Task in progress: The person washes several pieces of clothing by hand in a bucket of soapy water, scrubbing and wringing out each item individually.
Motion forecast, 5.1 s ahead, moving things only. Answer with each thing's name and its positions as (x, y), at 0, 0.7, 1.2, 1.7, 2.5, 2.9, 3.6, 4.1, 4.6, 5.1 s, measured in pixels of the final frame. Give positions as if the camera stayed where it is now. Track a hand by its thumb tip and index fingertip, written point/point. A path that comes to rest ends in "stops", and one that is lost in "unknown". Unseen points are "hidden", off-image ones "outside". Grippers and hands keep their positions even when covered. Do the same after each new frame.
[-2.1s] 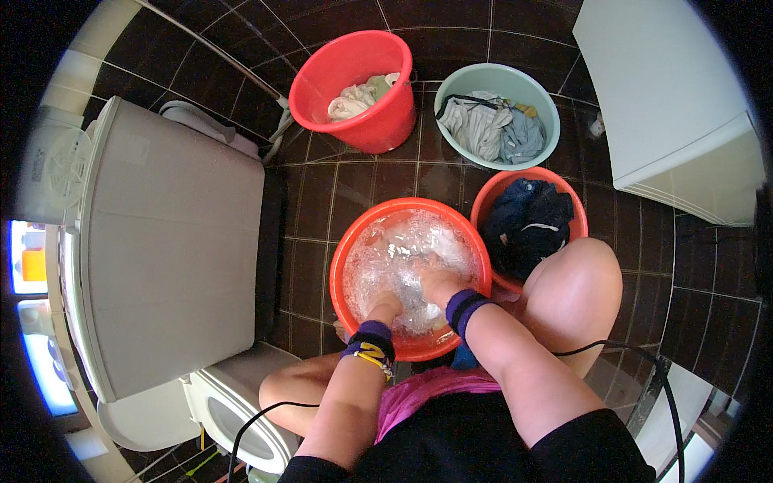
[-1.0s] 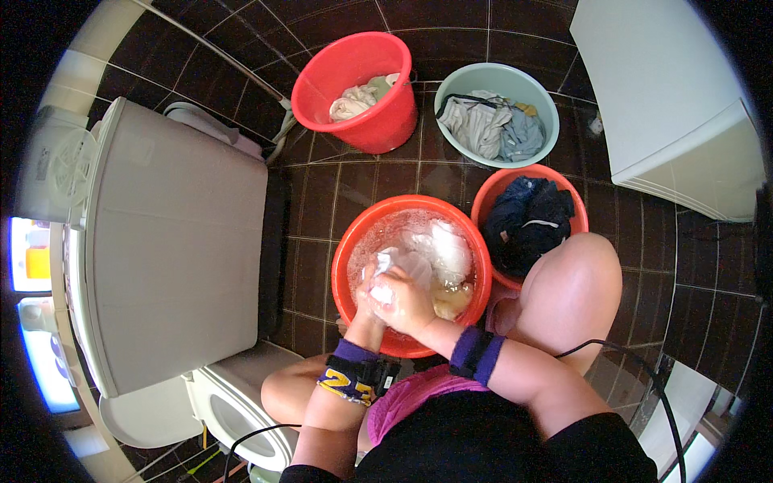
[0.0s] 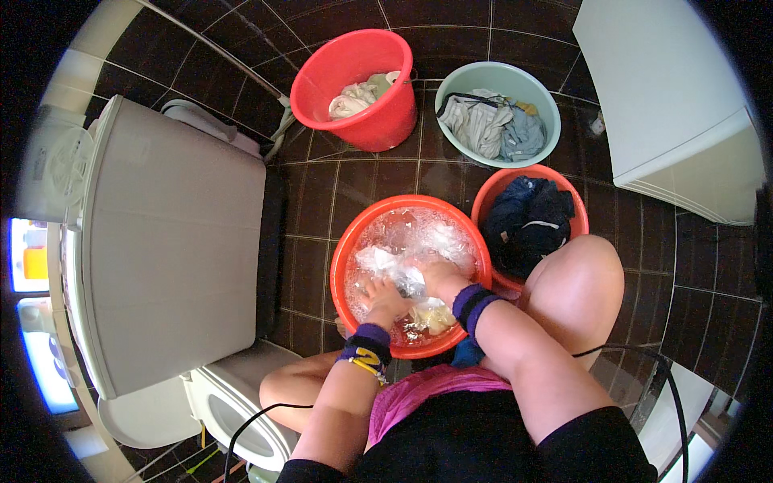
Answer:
white garment with dark trim: (393, 270) (396, 271) (380, 280) (378, 264) (375, 263) (366, 279) (365, 285) (377, 288) (389, 290) (358, 171)
left hand: (412, 305)/(385, 275) (395, 308)/(372, 271) (398, 289)/(391, 266) (357, 287)/(361, 248) (339, 237)/(363, 233) (309, 251)/(352, 233) (352, 225)/(351, 237) (373, 244)/(374, 248) (380, 248)/(379, 253) (320, 210)/(347, 204)
right hand: (421, 286)/(407, 262) (417, 279)/(421, 265) (384, 295)/(365, 258) (397, 276)/(401, 247) (371, 293)/(367, 250) (389, 268)/(359, 290) (365, 286)/(358, 299) (362, 294)/(361, 288) (374, 293)/(374, 286) (355, 154)/(337, 166)

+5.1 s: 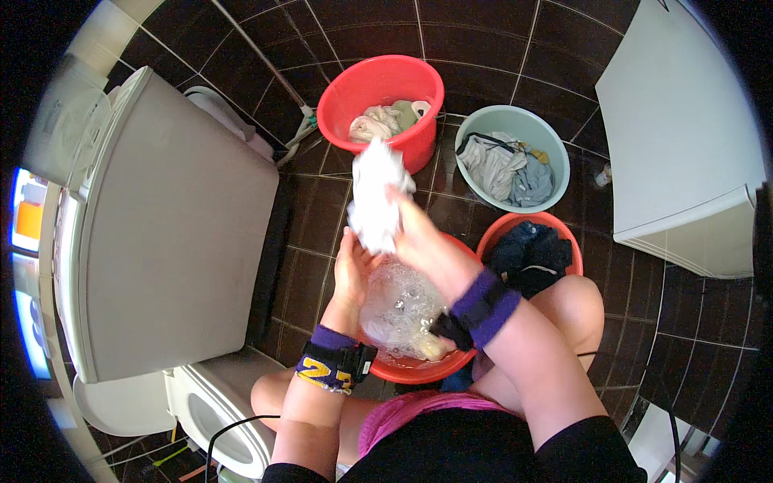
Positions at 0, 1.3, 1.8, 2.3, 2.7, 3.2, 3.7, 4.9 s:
white garment with dark trim: (378, 196) (381, 124) stops
white printed shirt: hidden (414, 299) (404, 303) (414, 325) (401, 331) (381, 305) (411, 284) (416, 287)
left hand: (343, 229)/(367, 227) (430, 351)/(426, 344) (404, 326)/(401, 322) (390, 328)/(397, 319) (370, 330)/(373, 317) (344, 294)/(341, 278) (374, 300)/(366, 285) (407, 308)/(403, 304)
right hand: (390, 183)/(367, 190) (435, 311)/(437, 301) (409, 329)/(405, 309) (422, 352)/(424, 343) (422, 320)/(427, 311) (407, 300)/(409, 263) (450, 292)/(456, 266) (436, 304)/(437, 288)

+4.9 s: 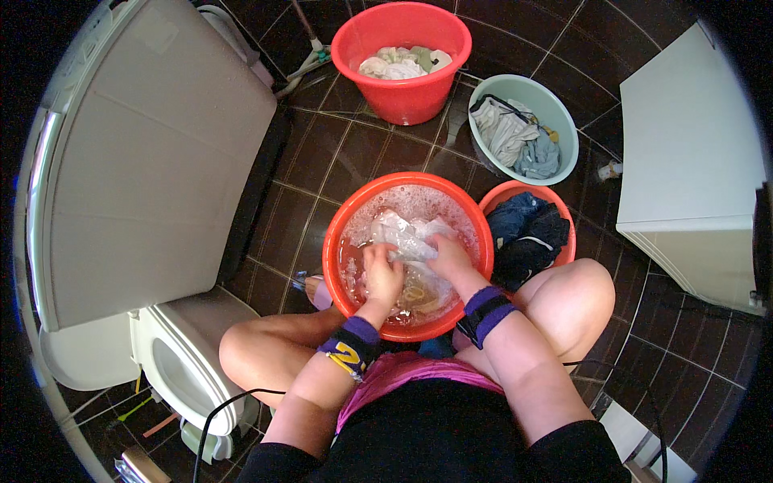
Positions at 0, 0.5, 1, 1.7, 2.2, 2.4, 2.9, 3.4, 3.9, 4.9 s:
white printed shirt: (408, 238) (408, 240) (395, 266) (407, 244) (429, 253) (411, 234) (405, 235) (402, 239) (401, 248) (362, 197)
left hand: (397, 258)/(394, 254) (384, 255)/(379, 245) (364, 264)/(360, 254) (291, 276)/(287, 201) (284, 280)/(262, 189) (356, 255)/(357, 217) (392, 266)/(383, 225) (390, 281)/(379, 249) (382, 236)/(383, 226) (305, 226)/(293, 207)
right hand: (427, 258)/(429, 242) (439, 253)/(426, 234) (426, 249)/(414, 222) (496, 247)/(493, 148) (534, 271)/(551, 151) (457, 248)/(465, 191) (425, 255)/(420, 222) (427, 236)/(430, 220) (400, 245)/(411, 205) (386, 251)/(408, 138)

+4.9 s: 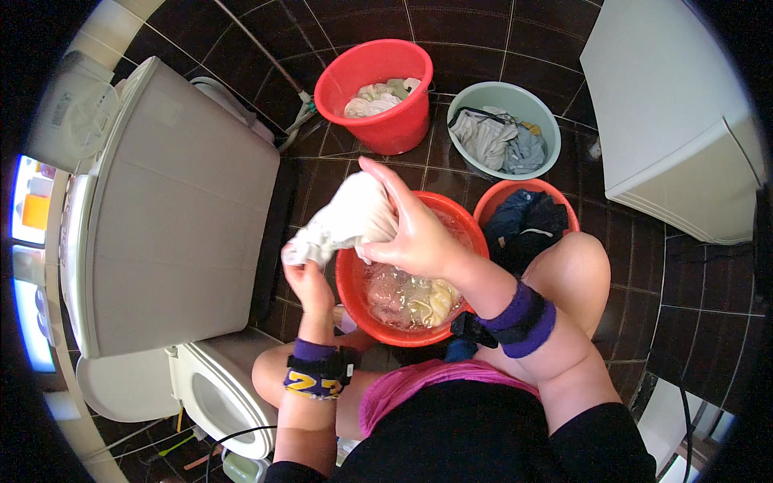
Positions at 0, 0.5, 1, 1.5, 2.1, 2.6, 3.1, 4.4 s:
white printed shirt: (350, 217) (404, 266) (404, 270) (371, 266) (393, 248) (380, 246) (382, 257) (369, 271)
left hand: (314, 252)/(302, 237) (394, 289)/(388, 268) (392, 295)/(382, 276) (406, 290)/(395, 256) (370, 261)/(366, 226) (346, 225)/(370, 213) (363, 221)/(382, 220) (374, 214)/(368, 222)
right hand: (364, 251)/(365, 161) (421, 269)/(405, 245) (413, 271)/(418, 252) (368, 287)/(356, 219) (437, 202)/(417, 217) (400, 243)/(387, 240) (378, 276)/(374, 250) (367, 277)/(359, 273)

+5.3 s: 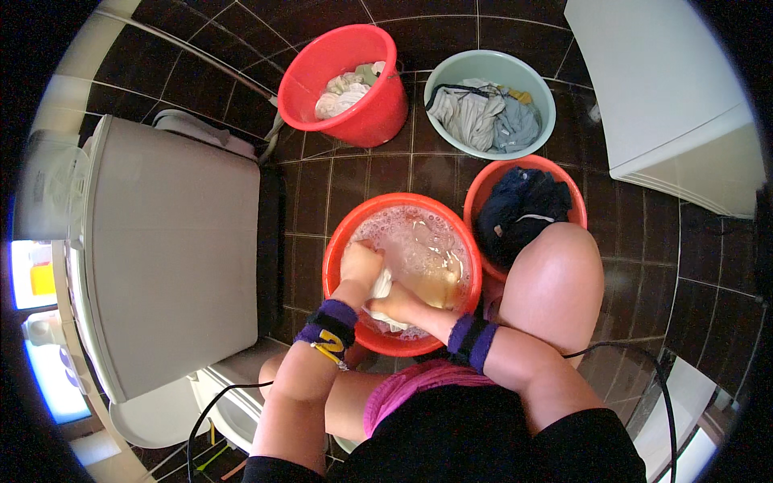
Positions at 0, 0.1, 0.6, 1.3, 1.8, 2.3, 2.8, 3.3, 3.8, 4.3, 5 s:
white printed shirt: (382, 291) (388, 289) (386, 198) (326, 93) stops
salmon pink garment: hidden hidden hidden hidden (407, 312) (385, 280) (389, 261) (390, 260) (371, 283) (335, 316) (382, 277)
left hand: (380, 252)/(374, 251) (383, 250)/(377, 253) (338, 201)/(347, 189) (388, 272)/(370, 258) (412, 309)/(405, 304) (355, 260)/(369, 253) (392, 298)/(374, 276) (398, 304)/(386, 297) (354, 289)/(355, 295) (285, 305)/(295, 303) (335, 281)/(334, 270)
right hand: (368, 306)/(367, 295) (370, 307)/(368, 296) (371, 210)/(372, 201) (407, 232)/(404, 223) (423, 281)/(419, 265) (413, 266)/(409, 263) (408, 294)/(404, 275) (404, 307)/(415, 299) (392, 291)/(401, 277) (381, 303)/(378, 294) (434, 251)/(421, 247)

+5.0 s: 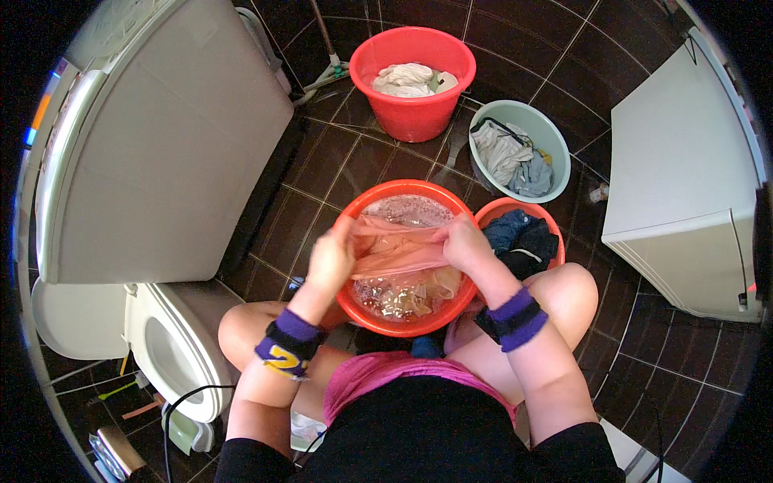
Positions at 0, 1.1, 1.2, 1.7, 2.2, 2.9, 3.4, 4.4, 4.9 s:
salmon pink garment: (399, 249) (397, 255) (395, 244) (385, 200) (398, 219) (399, 241) (393, 215) (404, 234) (401, 273)
left hand: (350, 236)/(354, 226) (367, 264)/(377, 250) (360, 256)/(370, 241) (255, 163)/(281, 143) (356, 193)/(367, 189) (386, 271)/(383, 245) (402, 238)/(404, 227) (370, 227)/(373, 212) (383, 238)/(380, 230)
right hand: (449, 244)/(438, 238) (428, 252)/(433, 218) (435, 240)/(439, 204) (487, 184)/(451, 85) (435, 228)/(433, 166) (411, 251)/(410, 241) (386, 228)/(390, 202) (415, 239)/(434, 219) (400, 252)/(411, 225)

